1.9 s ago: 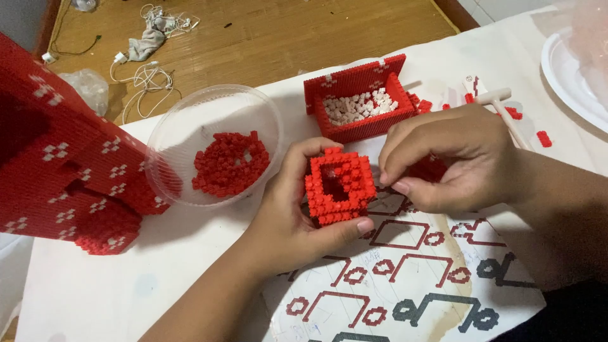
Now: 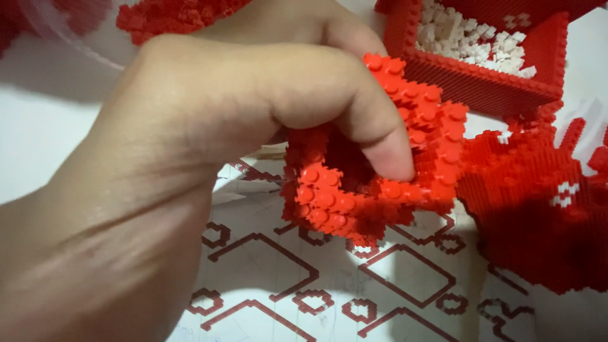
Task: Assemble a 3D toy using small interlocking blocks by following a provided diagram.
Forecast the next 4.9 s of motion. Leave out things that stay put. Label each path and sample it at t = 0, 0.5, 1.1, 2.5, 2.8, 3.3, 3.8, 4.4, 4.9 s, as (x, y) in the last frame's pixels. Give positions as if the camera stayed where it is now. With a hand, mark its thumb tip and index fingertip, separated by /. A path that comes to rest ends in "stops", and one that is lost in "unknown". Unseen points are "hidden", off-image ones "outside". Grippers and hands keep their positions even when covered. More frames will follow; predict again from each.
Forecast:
hollow red block assembly: hidden hidden (415, 242) (411, 249) (404, 311) (408, 258) (378, 188) (378, 186) (413, 279)
small red brick: hidden hidden hidden (562, 335) outside (494, 267) (490, 198) hidden hidden

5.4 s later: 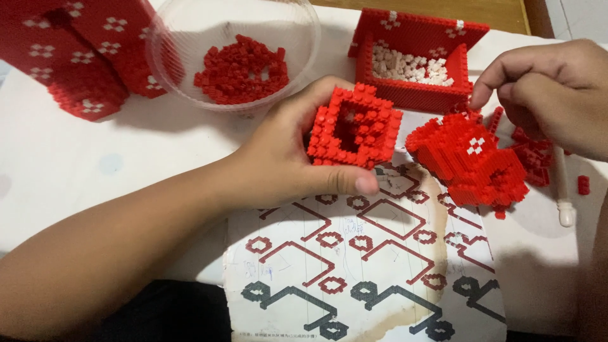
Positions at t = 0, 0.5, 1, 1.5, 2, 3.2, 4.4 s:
hollow red block assembly: (354, 128) (407, 93) (413, 92) (413, 93) (419, 118) (410, 111) (409, 110)
red block assembly with white flower: (467, 161) (471, 170) (484, 144) (472, 157) (481, 163) (491, 118) (493, 194)
left hand: (370, 189)/(369, 120) (444, 129)/(423, 78) (440, 123)/(424, 70) (438, 144)/(427, 67) (439, 198)/(436, 85) (438, 162)/(424, 83) (437, 162)/(422, 88)
right hand: (505, 92)/(477, 108) (445, 156)/(431, 115) (492, 193)/(496, 142) (483, 164)/(485, 131) (492, 217)/(451, 123) (463, 175)/(481, 91) (486, 204)/(467, 181)

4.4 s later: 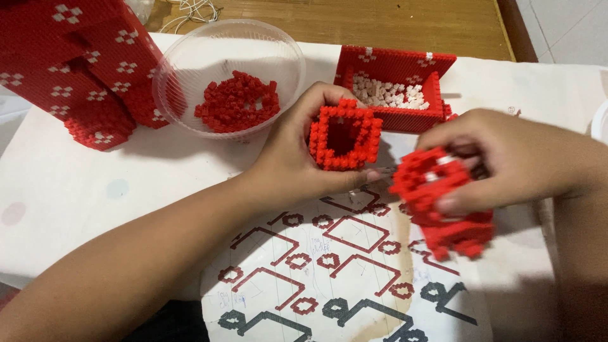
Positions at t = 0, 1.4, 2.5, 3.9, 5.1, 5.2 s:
hollow red block assembly: (345, 136) (343, 136) (350, 141) (351, 147) stops
small red brick: hidden (398, 138) (392, 148) (390, 153) (395, 160) (395, 159)
right hand: (438, 211)/(423, 190) (398, 147)/(396, 123) (390, 164)/(407, 141) (391, 167)/(406, 159) (397, 161)/(399, 160) (396, 161)/(399, 159)

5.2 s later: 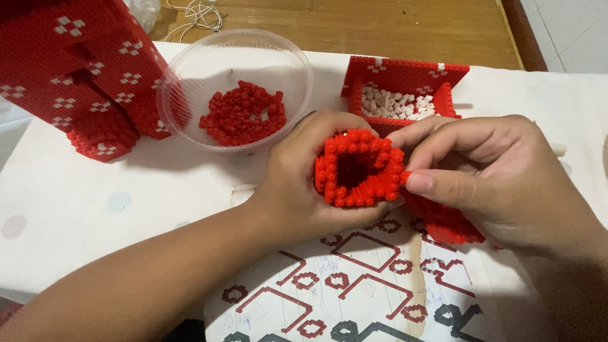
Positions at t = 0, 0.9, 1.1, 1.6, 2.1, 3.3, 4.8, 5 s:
hollow red block assembly: (359, 169) (358, 168) (359, 169) (359, 169) (360, 169) (346, 160) stops
red block assembly with white flower: (447, 221) (447, 221) (447, 221) (447, 221) (447, 221) (449, 168) (445, 158) (449, 155)
small red brick: (406, 177) (405, 175) (404, 175) (405, 176) (405, 175) (394, 166) hidden hidden
left hand: (392, 204)/(369, 137) (391, 203)/(368, 137) (390, 202)/(368, 135) (391, 205)/(368, 137) (391, 206)/(367, 135) (385, 198)/(364, 127) (379, 193)/(359, 123) (381, 194)/(359, 124)
right hand: (407, 179)/(410, 177) (406, 178)/(411, 172) (406, 177)/(411, 172) (406, 178)/(413, 174) (407, 177)/(413, 173) (452, 191)/(430, 121) (402, 237)/(448, 108) (404, 236)/(455, 104)

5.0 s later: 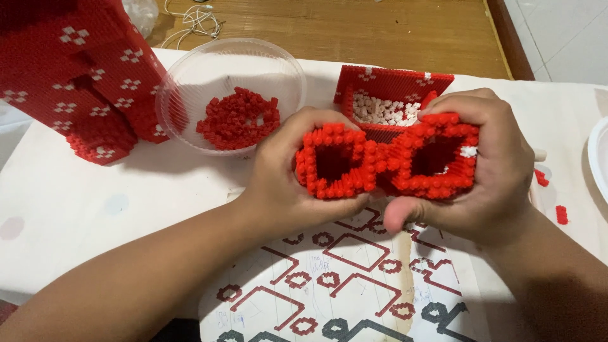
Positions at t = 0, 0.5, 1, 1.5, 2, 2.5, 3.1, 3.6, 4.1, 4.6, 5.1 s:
hollow red block assembly: (335, 161) (336, 165) (336, 163) (336, 161) (334, 162) (334, 162) (337, 161) (310, 151) (324, 153) (323, 153) (343, 161)
red block assembly with white flower: (432, 158) (434, 160) (432, 158) (430, 160) (427, 162) (424, 163) (428, 161) (387, 215) (419, 200) stops
left hand: (370, 195)/(349, 129) (368, 196)/(350, 132) (368, 196)/(348, 127) (366, 195)/(349, 128) (363, 194)/(351, 132) (365, 195)/(352, 131) (364, 223)/(352, 134) (305, 183)/(305, 114) (295, 129)/(322, 112) (297, 183)/(324, 118) (351, 214)/(351, 120)
right hand: (392, 235)/(439, 110) (381, 235)/(443, 113) (382, 229)/(438, 113) (380, 232)/(435, 117) (378, 229)/(434, 116) (376, 224)/(433, 114) (387, 219)/(428, 115) (367, 241)/(377, 189) (493, 98)/(507, 117) (487, 147)/(520, 161) (480, 169)/(491, 171)

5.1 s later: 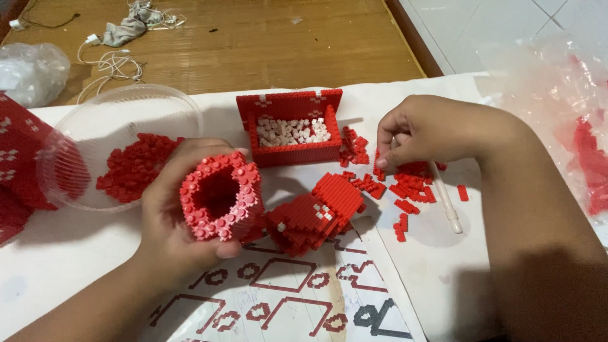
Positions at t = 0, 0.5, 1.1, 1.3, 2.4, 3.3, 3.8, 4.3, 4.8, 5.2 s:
hollow red block assembly: (223, 197) (219, 187) (222, 190) (221, 191) (252, 212) (243, 202) (238, 186) (234, 211) (239, 218) (237, 218)
left hand: (236, 249)/(230, 154) (222, 222)/(221, 153) (224, 227)/(222, 151) (226, 228)/(225, 153) (275, 280)/(236, 157) (225, 249)/(234, 155) (199, 214)/(243, 148) (198, 271)/(246, 151) (209, 273)/(253, 167) (204, 270)/(253, 167)
right hand: (382, 169)/(391, 169) (387, 169)/(410, 165) (414, 165)/(419, 175) (416, 162)/(409, 160) (429, 163)/(429, 170) (311, 225)/(299, 211) (300, 225)/(286, 209) (278, 268)/(275, 253) (270, 270)/(268, 259) (266, 270)/(271, 255)

